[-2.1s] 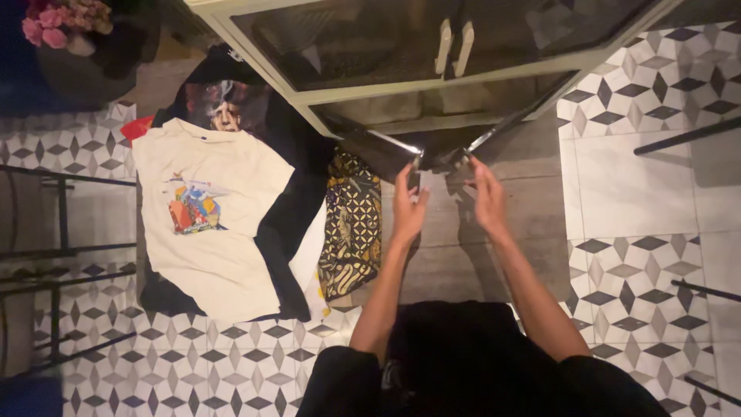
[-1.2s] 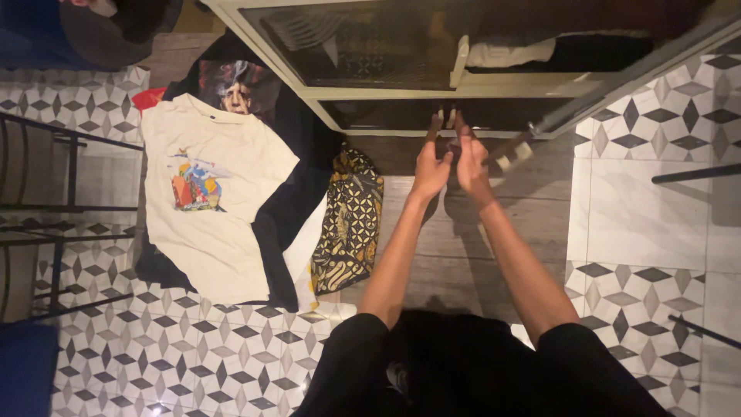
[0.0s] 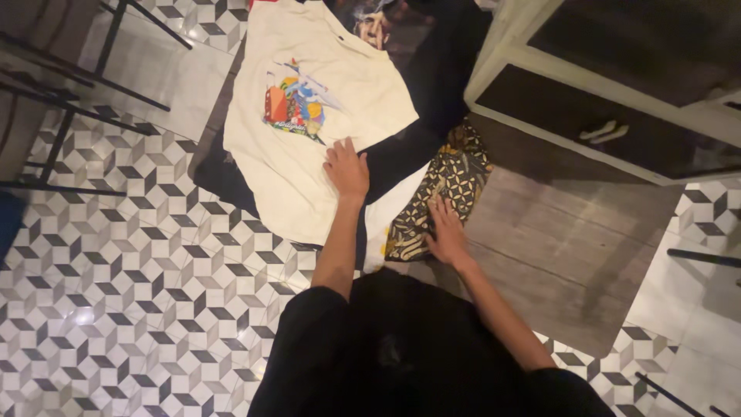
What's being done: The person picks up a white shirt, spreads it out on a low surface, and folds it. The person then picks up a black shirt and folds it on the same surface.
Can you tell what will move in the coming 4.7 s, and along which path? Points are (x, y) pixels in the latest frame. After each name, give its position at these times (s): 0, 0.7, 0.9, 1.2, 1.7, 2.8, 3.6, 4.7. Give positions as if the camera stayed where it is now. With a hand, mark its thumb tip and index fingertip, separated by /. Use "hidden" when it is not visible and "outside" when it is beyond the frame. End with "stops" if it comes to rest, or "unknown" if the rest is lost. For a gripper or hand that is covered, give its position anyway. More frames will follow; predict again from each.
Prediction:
white printed T-shirt: (307, 122) (277, 118) (291, 130) (459, 195) (717, 372) (600, 275) (570, 253) (572, 255)
left hand: (363, 155)/(347, 137) (324, 138)/(320, 128) (343, 144)/(342, 131) (538, 243)/(545, 229) (633, 327)/(637, 316) (500, 231)/(495, 221) (494, 237)/(490, 226) (406, 256)/(408, 253)
right hand: (425, 235)/(431, 199) (422, 235)/(431, 201) (417, 233)/(434, 199) (487, 241)/(507, 213) outside (583, 256)/(601, 233) (570, 275)/(609, 251) (566, 324)/(606, 298)

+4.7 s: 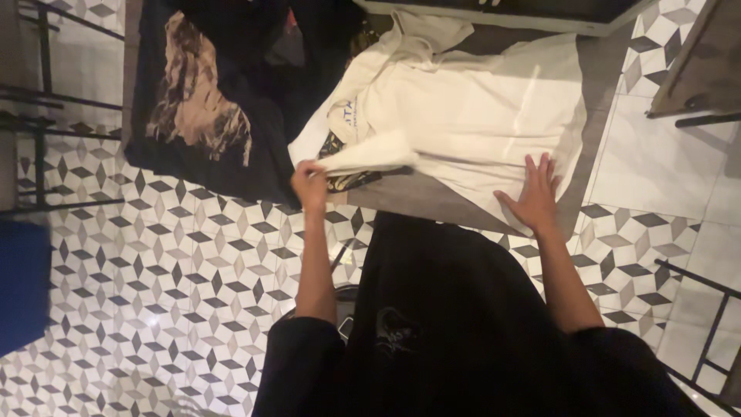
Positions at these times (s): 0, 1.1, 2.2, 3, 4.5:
white printed T-shirt: (469, 116) (468, 123) (471, 112) (466, 107) (452, 118)
left hand: (321, 172)/(320, 168) (347, 156)/(331, 142) (400, 35)/(382, 6) (373, 6)/(369, 1) (334, 241)/(341, 236)
right hand: (495, 194)/(532, 156) (507, 193)/(540, 161) (550, 107)/(567, 85) (584, 62)/(585, 52) (476, 150)/(522, 114)

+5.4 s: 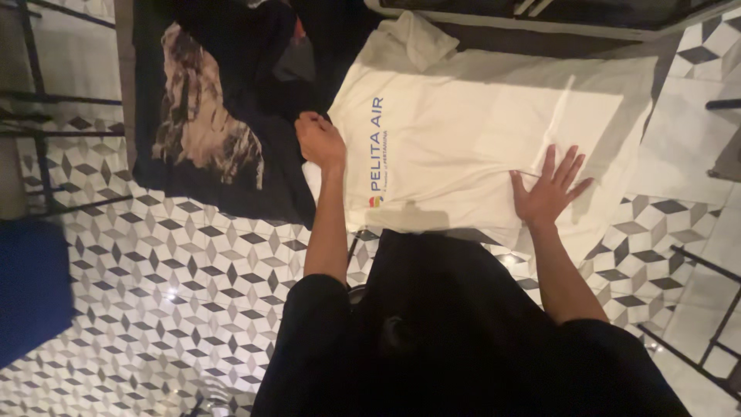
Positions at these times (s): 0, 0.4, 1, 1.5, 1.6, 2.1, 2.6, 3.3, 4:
white printed T-shirt: (480, 139) (490, 143) (490, 147) (494, 134) (489, 137) (477, 150) (482, 161) (487, 167) (486, 141)
left hand: (322, 120)/(323, 118) (436, 62)/(410, 39) (401, 23)/(403, 34) (407, 108)/(390, 73) (407, 144)/(390, 106) (389, 167)/(372, 139) (347, 214)/(325, 205) (352, 216)/(332, 210) (373, 148)/(366, 132)
right hand: (511, 175)/(554, 148) (520, 169)/(562, 144) (612, 79)/(622, 72) (557, 140)/(605, 116) (528, 173)/(573, 149) (542, 212)/(573, 195) (579, 260)/(588, 262) (572, 260)/(603, 256) (540, 204)/(578, 186)

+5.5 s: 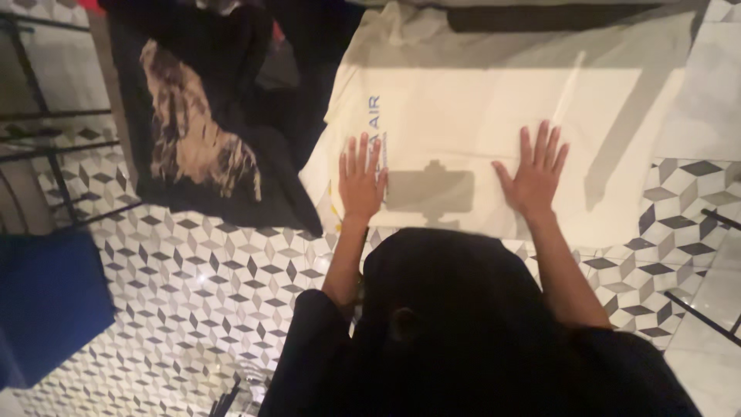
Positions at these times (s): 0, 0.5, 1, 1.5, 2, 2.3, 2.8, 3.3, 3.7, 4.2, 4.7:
white printed T-shirt: (492, 130) (479, 177) (482, 193) (479, 197) (477, 215) (472, 230) (474, 229) (478, 209) (479, 203) (481, 202) (473, 206)
left hand: (386, 168)/(376, 140) (336, 262)/(327, 249) (366, 255)/(356, 234) (380, 276)/(380, 264) (364, 272)/(369, 258) (373, 284)/(369, 258) (374, 272)/(373, 250) (370, 246)/(357, 228) (379, 244)/(374, 236) (380, 241)/(372, 236) (377, 236)/(376, 216)
right hand: (494, 165)/(525, 130) (462, 232)/(466, 224) (430, 265)/(447, 243) (427, 282)/(434, 272) (421, 302)/(446, 273) (425, 327)/(431, 284) (439, 316)/(425, 286) (444, 250)/(460, 227) (432, 227)/(443, 228) (436, 227)/(452, 220) (426, 241)/(435, 225)

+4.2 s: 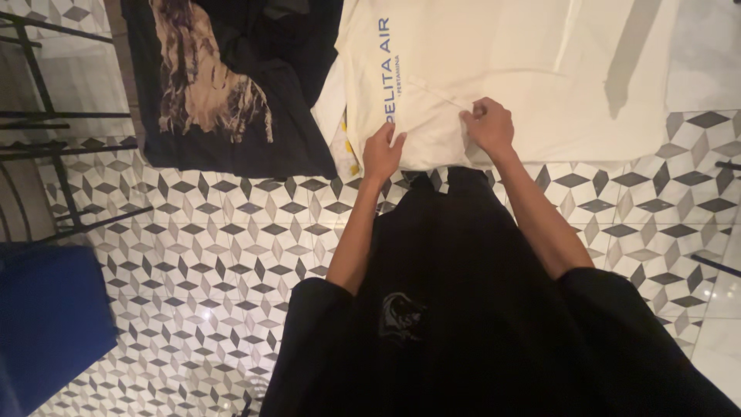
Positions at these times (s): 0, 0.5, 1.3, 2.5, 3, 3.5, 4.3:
white printed T-shirt: (504, 81) (497, 80) (510, 23) (508, 30) (503, 39) (493, 38) (501, 17)
left hand: (404, 137)/(394, 136) (400, 131)/(398, 107) (365, 27)/outside (415, 14)/(390, 26) outside/(372, 8) outside/(357, 17) (424, 36)/outside
right hand: (460, 115)/(475, 109) (453, 123)/(461, 101) (515, 61)/(537, 17) outside outside outside (486, 26)/outside

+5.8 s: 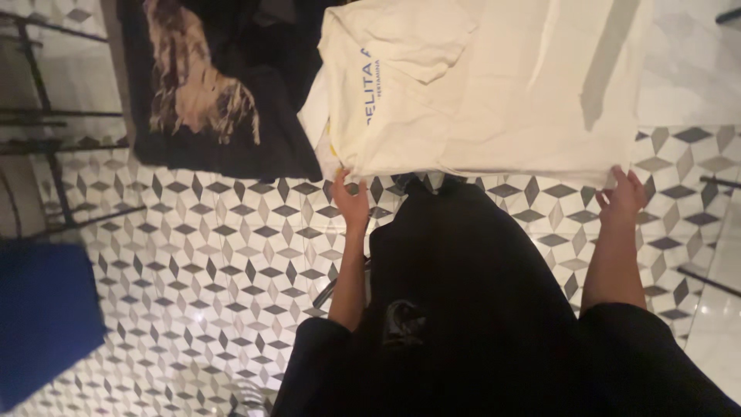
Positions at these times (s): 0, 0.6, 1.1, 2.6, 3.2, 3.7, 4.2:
white printed T-shirt: (480, 87) (475, 69) (486, 64) (493, 55) (499, 44) (496, 42) (500, 48)
left hand: (361, 180)/(346, 169) (348, 154)/(326, 156) (343, 135)/(329, 131) outside (384, 132)/(363, 106) (367, 157)/(350, 151) (375, 139)/(373, 146)
right hand: (617, 164)/(632, 165) (617, 149)/(651, 146) (563, 130)/(606, 99) outside (587, 118)/(636, 93) (630, 136)/(604, 147) (639, 147)/(640, 148)

